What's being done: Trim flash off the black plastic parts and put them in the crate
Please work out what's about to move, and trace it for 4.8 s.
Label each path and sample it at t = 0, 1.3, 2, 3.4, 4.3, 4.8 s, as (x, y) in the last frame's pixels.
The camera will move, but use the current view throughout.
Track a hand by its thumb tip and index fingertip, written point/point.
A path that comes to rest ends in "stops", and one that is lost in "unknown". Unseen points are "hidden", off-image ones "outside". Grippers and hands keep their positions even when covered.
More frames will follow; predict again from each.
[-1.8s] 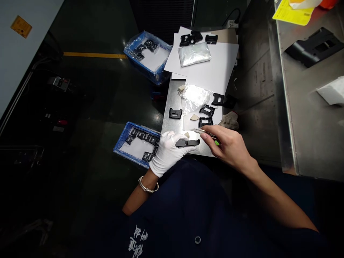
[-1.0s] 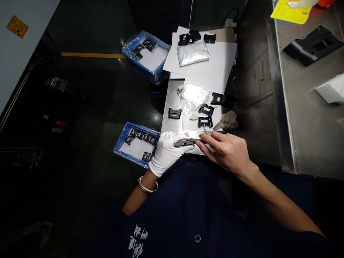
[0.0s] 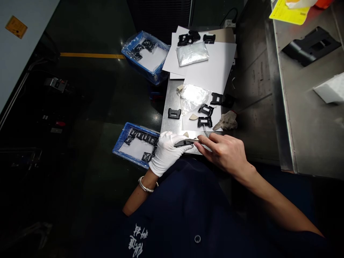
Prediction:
slim trimming knife: (200, 140) (200, 138) (211, 135) (202, 139) (210, 144) (211, 144)
left hand: (193, 145)/(188, 140) (193, 143)/(188, 136) (193, 144)/(190, 139) (192, 146)/(189, 148) stops
right hand: (197, 144)/(202, 139) (195, 142)/(200, 137) (200, 139)/(199, 136) (189, 146)/(200, 150) (203, 146)/(203, 145) (198, 147)/(196, 144)

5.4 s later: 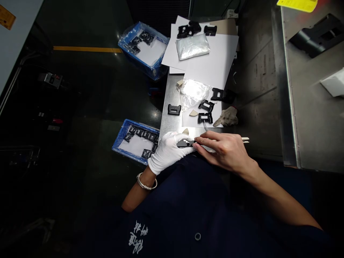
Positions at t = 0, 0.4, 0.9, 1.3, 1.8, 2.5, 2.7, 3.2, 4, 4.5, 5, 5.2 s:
slim trimming knife: (220, 140) (221, 142) (220, 143) (220, 143) (221, 143) (207, 141) (207, 138) (212, 140) (209, 140) (203, 142) (199, 144) (201, 141)
left hand: (196, 146)/(193, 142) (195, 147)/(193, 142) (196, 149)/(193, 143) (196, 148)/(194, 144) (197, 147)/(195, 145) (195, 144)/(194, 141) (198, 147)/(193, 140) (196, 147)/(191, 142) (196, 144)/(191, 138) (191, 143)/(188, 139) (187, 143)/(188, 134) (189, 141)/(186, 134)
right hand: (196, 145)/(195, 141) (195, 146)/(196, 144) (195, 145)/(199, 145) (195, 144)/(199, 145) (195, 143)/(199, 143) (192, 143)/(196, 143) (194, 136)/(205, 147) (198, 141)/(200, 146) (197, 139)/(196, 140) (191, 141)/(194, 143) (190, 142)/(193, 145) (192, 138)/(193, 141)

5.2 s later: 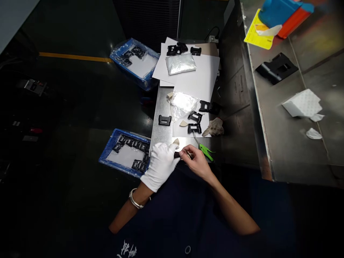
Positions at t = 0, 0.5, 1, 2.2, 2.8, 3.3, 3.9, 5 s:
black plastic part: (178, 154) (175, 154) (174, 155) (173, 181) (173, 182) (172, 182) (172, 183) (172, 166)
slim trimming knife: (190, 155) (194, 149) (205, 152) (196, 175) (196, 175) (195, 175) (194, 176) (195, 166)
left hand: (178, 155)/(175, 147) (179, 157)/(172, 148) (177, 159)/(172, 148) (175, 193)/(174, 183) (175, 192)/(172, 183) (174, 192)/(171, 184) (173, 193)/(170, 186) (181, 170)/(177, 162)
right hand: (180, 152)/(182, 154) (188, 152)/(190, 149) (187, 154)/(190, 155) (181, 184)/(188, 186) (179, 185)/(185, 187) (178, 186)/(182, 187) (177, 186)/(183, 186) (182, 168)/(182, 166)

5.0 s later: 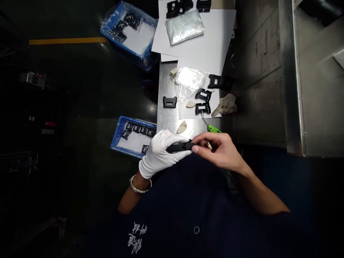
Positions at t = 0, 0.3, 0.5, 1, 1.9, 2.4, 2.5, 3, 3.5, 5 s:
black plastic part: (181, 146) (182, 145) (183, 144) (184, 143) (183, 141) (184, 141) (189, 141) (190, 140) (186, 142) (183, 127)
slim trimming knife: (207, 145) (205, 144) (204, 142) (203, 140) (210, 140) (210, 141) (211, 140) (212, 138) (212, 136) (211, 128)
left hand: (191, 150)/(186, 142) (189, 147)/(187, 141) (187, 145)/(186, 141) (188, 143)/(186, 141) (192, 146)/(191, 138) (192, 141)/(192, 141) (188, 134)/(193, 139) (187, 132)/(192, 132) (195, 140)/(198, 140) (183, 139)/(184, 139)
right hand: (192, 147)/(191, 146) (189, 147)/(192, 146) (188, 146)/(193, 145) (186, 141)/(196, 144) (193, 136)/(196, 142) (193, 139)/(195, 142) (195, 137)/(196, 141) (196, 135)/(198, 140) (194, 135)/(197, 140) (191, 122)/(198, 125)

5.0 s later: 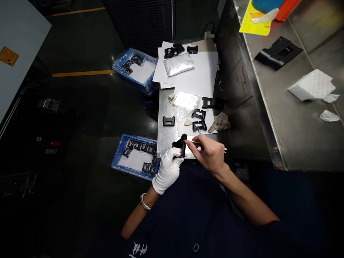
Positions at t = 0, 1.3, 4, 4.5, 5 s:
black plastic part: (180, 145) hidden (138, 116) (136, 106) (141, 100)
slim trimming knife: (205, 145) (197, 140) stops
green air blow gun: hidden (209, 146) hidden (216, 133) (216, 133)
right hand: (187, 142)/(194, 143) (212, 153)/(214, 147) (181, 108)/(183, 104) (187, 107)/(187, 108) (190, 103)/(188, 103)

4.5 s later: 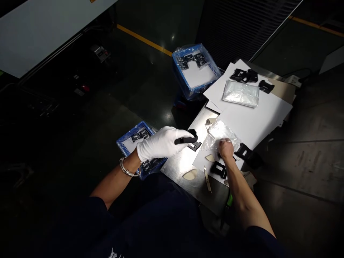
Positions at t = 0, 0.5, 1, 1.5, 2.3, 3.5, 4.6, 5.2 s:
black plastic part: (186, 138) (199, 142) (212, 155) (282, 223) outside outside outside outside
clear plastic bag: (223, 138) (225, 141) (233, 168) (244, 238) outside outside outside outside
left hand: (192, 145)/(196, 137) (196, 145)/(206, 148) (211, 156)/(222, 157) (273, 219)/(292, 236) outside outside outside outside
right hand: (221, 142)/(220, 143) (228, 144)/(226, 141) (232, 171)/(239, 170) (260, 236)/(248, 230) outside outside outside outside

